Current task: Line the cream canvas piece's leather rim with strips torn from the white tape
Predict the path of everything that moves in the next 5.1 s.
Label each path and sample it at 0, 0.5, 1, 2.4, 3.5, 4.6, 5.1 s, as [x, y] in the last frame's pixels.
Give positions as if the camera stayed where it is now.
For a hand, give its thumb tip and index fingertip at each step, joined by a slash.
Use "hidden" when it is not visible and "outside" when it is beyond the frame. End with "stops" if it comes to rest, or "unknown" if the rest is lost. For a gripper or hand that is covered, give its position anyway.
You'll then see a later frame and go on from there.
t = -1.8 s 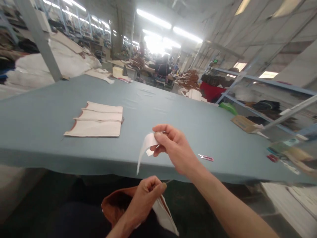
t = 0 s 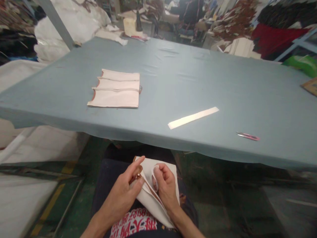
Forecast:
short white tape strip: [155, 177] [153, 182] [159, 198] [137, 180] [143, 182] [139, 184] [131, 185]
cream canvas piece with leather rim: [155, 192] [148, 197] [142, 171] [138, 182] [136, 178] [135, 175] [130, 171]
left hand: [144, 177]/[144, 162] [134, 189]/[129, 205] [136, 169]/[138, 180] [132, 167]/[121, 189] [136, 175]/[140, 186] [136, 171]/[135, 183] [131, 172]/[131, 181]
right hand: [156, 166]/[155, 174] [156, 169]/[154, 176] [157, 181]/[157, 196] [137, 174]/[140, 177] [135, 172]/[142, 175] [135, 173]/[141, 175] [128, 177]/[132, 177]

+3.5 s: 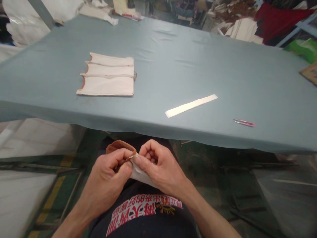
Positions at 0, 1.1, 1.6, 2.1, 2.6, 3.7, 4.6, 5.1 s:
short white tape strip: [139, 168] [135, 171] [127, 172] [118, 181] [133, 182] [135, 182] [138, 195] [132, 201]
cream canvas piece with leather rim: [135, 167] [132, 165] [127, 162] [137, 179] [130, 167] [141, 178] [141, 182] [140, 183]
left hand: [131, 162]/[136, 172] [132, 158]/[131, 170] [125, 159]/[126, 168] [126, 160]/[119, 164] [120, 154]/[127, 159] [125, 164]/[133, 163] [127, 171]/[125, 182] [127, 168]/[112, 188]
right hand: [130, 159]/[138, 162] [130, 160]/[137, 162] [123, 164]/[127, 164] [118, 171]/[122, 166] [127, 165]/[133, 159] [136, 156]/[142, 158] [139, 171]/[139, 173] [109, 169]/[140, 174]

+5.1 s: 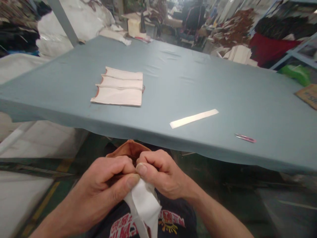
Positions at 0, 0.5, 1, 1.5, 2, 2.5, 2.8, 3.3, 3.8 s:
short white tape strip: [145, 204] [138, 214] [130, 214] [111, 189] [57, 172] hidden hidden hidden hidden
cream canvas piece with leather rim: [142, 193] [143, 197] [141, 194] [131, 180] [103, 169] outside outside stops
left hand: [140, 173]/[124, 192] [130, 183]/[124, 195] [121, 187]/[111, 202] [109, 167]/[84, 191] [33, 150]/[24, 179] unknown
right hand: [129, 171]/[152, 179] [144, 168]/[146, 188] [136, 178]/[144, 180] [117, 162]/[112, 158] [127, 140]/[134, 149] [136, 126]/[142, 137] [129, 118]/[132, 124] [121, 108]/[123, 103] [110, 100]/[116, 98]

